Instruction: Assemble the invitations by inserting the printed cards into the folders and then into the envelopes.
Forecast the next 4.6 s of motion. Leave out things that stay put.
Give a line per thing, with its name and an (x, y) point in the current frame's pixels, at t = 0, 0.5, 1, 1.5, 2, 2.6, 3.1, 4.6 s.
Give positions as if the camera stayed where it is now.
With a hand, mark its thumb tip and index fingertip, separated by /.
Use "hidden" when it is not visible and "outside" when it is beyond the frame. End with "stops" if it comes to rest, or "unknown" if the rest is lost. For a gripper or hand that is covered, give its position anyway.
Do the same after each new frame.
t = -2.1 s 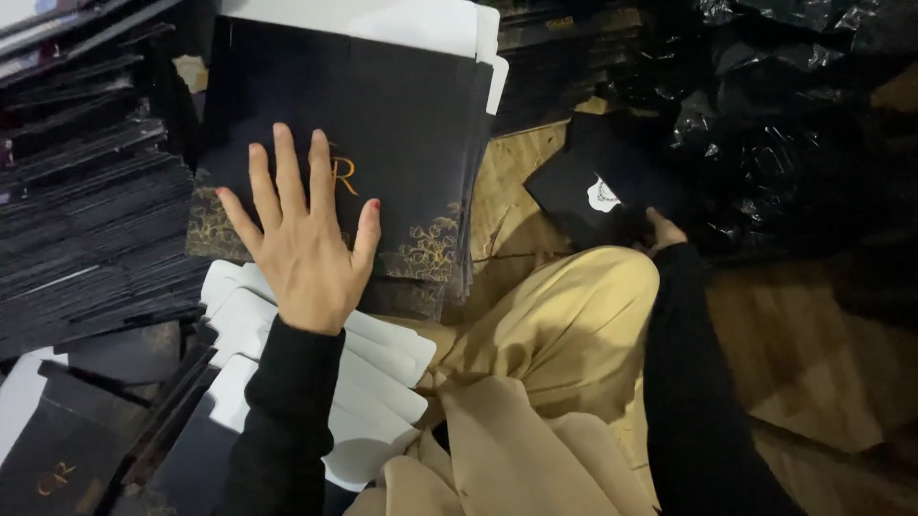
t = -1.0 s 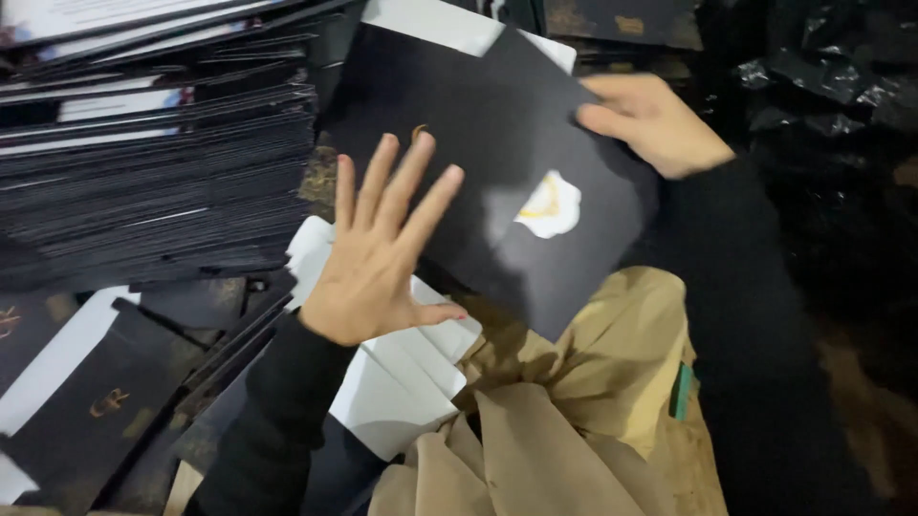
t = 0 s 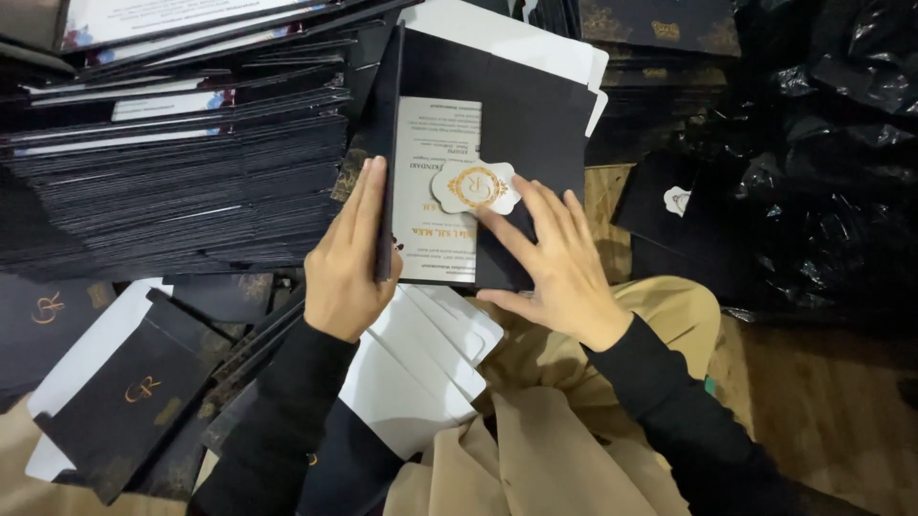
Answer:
black invitation folder with white seal: (480, 193) (496, 185) (476, 194) (478, 155) (511, 322) (544, 303) (462, 307) (492, 282)
black envelope with gold monogram: (330, 447) (330, 447) (330, 447) (330, 447) (330, 447) (330, 447) (330, 447) (294, 417)
left hand: (391, 239)/(384, 161) (442, 262)/(432, 177) (400, 292)/(418, 292) (424, 250)/(418, 228) (561, 250)/(539, 229) (337, 273)/(343, 260) (310, 492)/(341, 401) (402, 367)/(373, 352)
right hand: (476, 294)/(480, 210) (637, 270)/(622, 220) (481, 270)/(475, 219) (588, 235)/(601, 179) (558, 234)/(551, 225) (640, 315)/(652, 277) (540, 307)/(531, 282) (579, 271)/(573, 213)

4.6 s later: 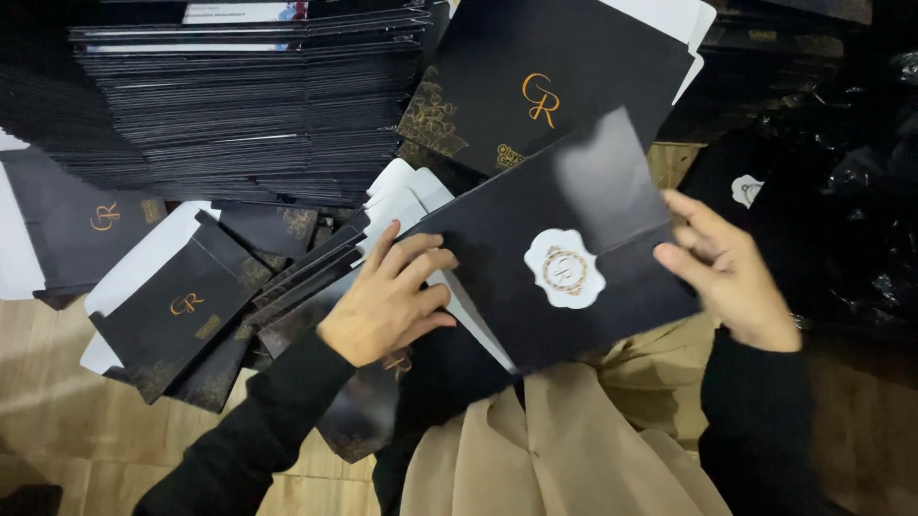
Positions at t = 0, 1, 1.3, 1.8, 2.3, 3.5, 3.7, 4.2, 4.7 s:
black invitation folder with white seal: (559, 251) (565, 303) (562, 296) (544, 288) (562, 268) (651, 102) (632, 105) (631, 104) (635, 112)
black envelope with gold monogram: (402, 351) (405, 334) (398, 332) (394, 328) (380, 286) (482, 170) (492, 155) stops
left hand: (459, 322)/(434, 303) (447, 245)/(433, 224) (446, 238)/(434, 226) (459, 238)/(448, 223) (289, 280)/(301, 257) (367, 175)/(356, 162) (434, 169)/(352, 114) (610, 234)/(604, 200) (635, 225)/(595, 182)
right hand: (659, 251)/(661, 189) (625, 271)/(628, 246) (626, 267)/(626, 235) (588, 251)/(592, 225) (639, 244)/(650, 217) (739, 11)/outside (692, 41)/outside (685, 43)/(702, 2) (699, 56)/(730, 34)

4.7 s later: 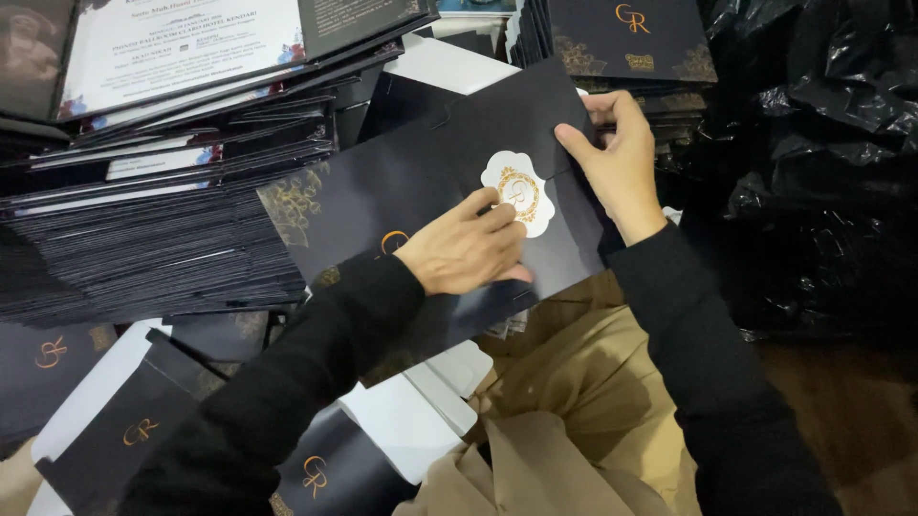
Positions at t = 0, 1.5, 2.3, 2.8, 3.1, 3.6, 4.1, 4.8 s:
black envelope with gold monogram: (402, 238) (430, 281) (455, 169) (438, 160) stops
black invitation folder with white seal: (683, 222) (683, 222) (683, 222) (683, 222) (683, 222) (683, 222) (683, 222) (638, 224)
left hand: (538, 281)/(498, 248) (418, 352)/(400, 328) (417, 337)/(434, 304) (420, 349)/(433, 319) (430, 346)/(463, 342) (426, 345)/(450, 364) (349, 346)/(373, 336) (381, 336)/(401, 344)
right hand: (562, 131)/(582, 111) (526, 230)/(525, 208) (542, 163)/(570, 130) (551, 219)/(560, 187) (462, 348)/(436, 355) (454, 382)/(449, 367) (666, 224)/(656, 214) (662, 246)/(723, 254)

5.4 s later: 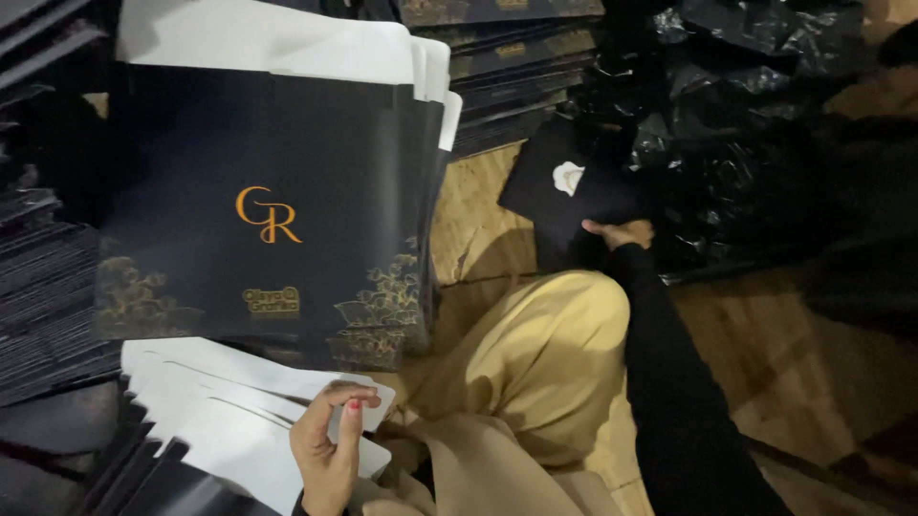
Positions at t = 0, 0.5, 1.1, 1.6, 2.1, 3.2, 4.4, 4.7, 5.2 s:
black invitation folder with white seal: (574, 186) (649, 219) (334, 237) (354, 224) (313, 243) (323, 249) (306, 183) stops
black invitation folder with white seal: (571, 251) (571, 251) (571, 251) (571, 251) (571, 251) (571, 251) (571, 251) (592, 182) (584, 176)
left hand: (355, 394)/(376, 396) (434, 390)/(431, 358) (167, 284)/(139, 256) (338, 312)/(173, 248) (169, 303)/(145, 242) (300, 357)/(305, 370) (369, 179)/(326, 91) (356, 174)/(320, 90) (304, 159)/(261, 73)
right hand: (587, 221)/(639, 218) (722, 215)/(726, 202) (386, 22)/outside (464, 216)/(462, 205) (353, 269)/(390, 169) (328, 198)/(294, 196) (462, 135)/(497, 177) (603, 192)/(645, 193) (630, 211)/(634, 203)

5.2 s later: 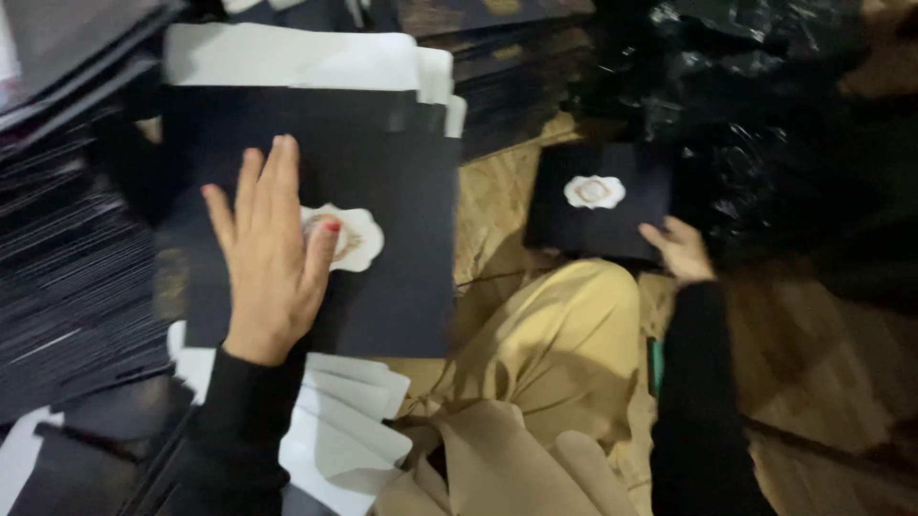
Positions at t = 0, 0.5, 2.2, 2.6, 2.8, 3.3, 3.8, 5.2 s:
black invitation folder with white seal: (327, 236) (327, 236) (327, 236) (327, 236) (327, 236) (327, 236) (610, 250) (535, 180)
black invitation folder with white seal: (595, 198) (754, 90) (327, 213) (327, 213) (327, 213) (474, 231) (601, 246) hidden
black invitation folder with white seal: hidden (614, 216) (613, 195) (630, 150) (651, 96) (356, 192) (620, 141) (628, 163)
left hand: (324, 222)/(285, 147) (106, 280)/(171, 143) (357, 255)/(297, 181) (305, 244)/(279, 184) (206, 249)/(223, 174) (196, 286)/(177, 245) (242, 288)/(199, 243) (355, 434)/(333, 352)
right hand: (645, 229)/(649, 220) (868, 197)/(780, 263) (656, 223)/(666, 212) unknown

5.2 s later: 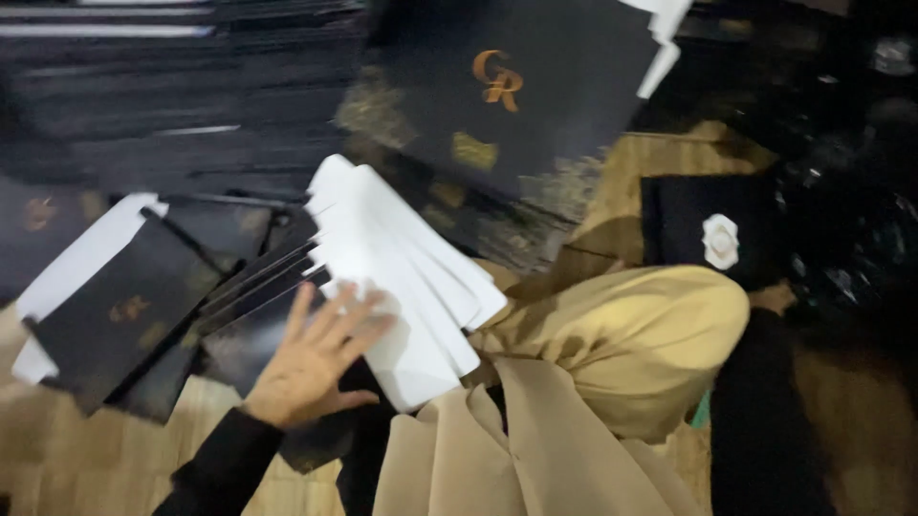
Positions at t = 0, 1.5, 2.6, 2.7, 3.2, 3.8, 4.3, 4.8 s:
black invitation folder with white seal: (717, 236) hidden (551, 226) (514, 253) (509, 262) (506, 274) (575, 251) (577, 284)
black envelope with gold monogram: (323, 373) (386, 362) (360, 365) (355, 365) (335, 360) (341, 357) (328, 380) (367, 379)
left hand: (373, 397)/(389, 316) (389, 258)/(372, 240) (372, 269)/(374, 231) (372, 264)/(370, 222) (415, 362)/(418, 330) (404, 368)/(421, 311) (411, 353)/(407, 370) (442, 364)/(428, 374)

